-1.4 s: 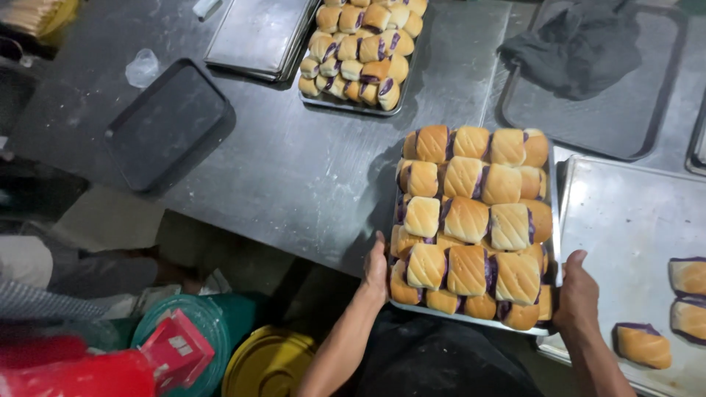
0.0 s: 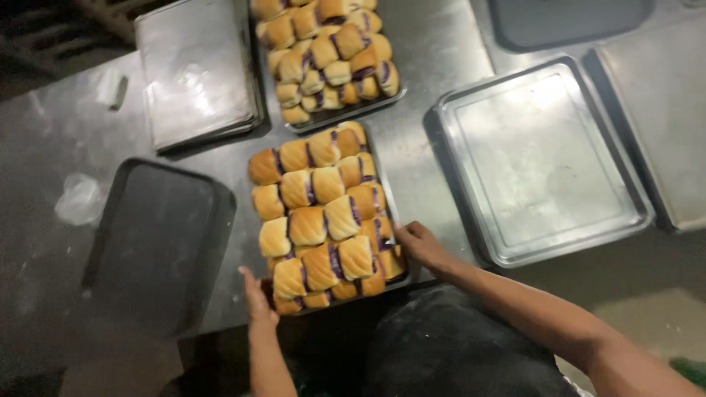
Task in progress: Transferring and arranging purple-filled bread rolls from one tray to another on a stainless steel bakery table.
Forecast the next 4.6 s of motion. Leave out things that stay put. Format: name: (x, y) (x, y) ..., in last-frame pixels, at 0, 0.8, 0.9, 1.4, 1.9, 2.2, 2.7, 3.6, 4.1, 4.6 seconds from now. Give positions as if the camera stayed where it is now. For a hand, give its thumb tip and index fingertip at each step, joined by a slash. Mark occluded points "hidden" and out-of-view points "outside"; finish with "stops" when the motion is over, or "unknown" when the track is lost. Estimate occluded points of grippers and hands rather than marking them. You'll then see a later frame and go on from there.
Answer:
purple-filled bread roll: outside outside outside outside (646, 95) (492, 105) (465, 109) (467, 121) stops
purple-filled bread roll: outside outside outside outside outside outside outside outside outside (527, 112)
left hand: (244, 268)/(277, 277) (280, 253)/(282, 245) (305, 251)/(309, 248) (490, 266)/(483, 263) (494, 247)/(491, 246) (463, 271)/(460, 269) (423, 297)/(422, 294) (470, 249)/(466, 246) (507, 255)/(502, 254) (492, 268)/(487, 265)
right hand: (396, 226)/(397, 239) (588, 215)/(591, 208) (688, 189)/(705, 184) outside (629, 103)/(635, 87) (487, 106)/(503, 98) (467, 114)/(485, 99) outside outside (540, 109)/(544, 100)

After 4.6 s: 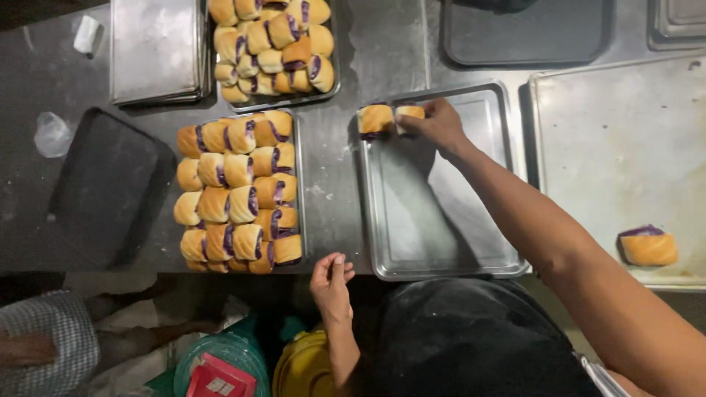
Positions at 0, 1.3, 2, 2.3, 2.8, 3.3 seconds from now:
purple-filled bread roll: (409, 118) (381, 110) stops
purple-filled bread roll: (648, 247) (640, 259) (544, 153) (407, 100) (391, 93) (382, 91)
left hand: (339, 259)/(340, 256) (377, 242)/(376, 239) (366, 241)/(367, 238) (325, 250)/(327, 248) (290, 247)/(292, 245) (311, 198)/(310, 195)
right hand: (402, 120)/(422, 109) (626, 293)/(631, 254) (534, 158)/(552, 145) (406, 103)/(432, 94) (404, 93)/(431, 93) (468, 200)/(479, 193)

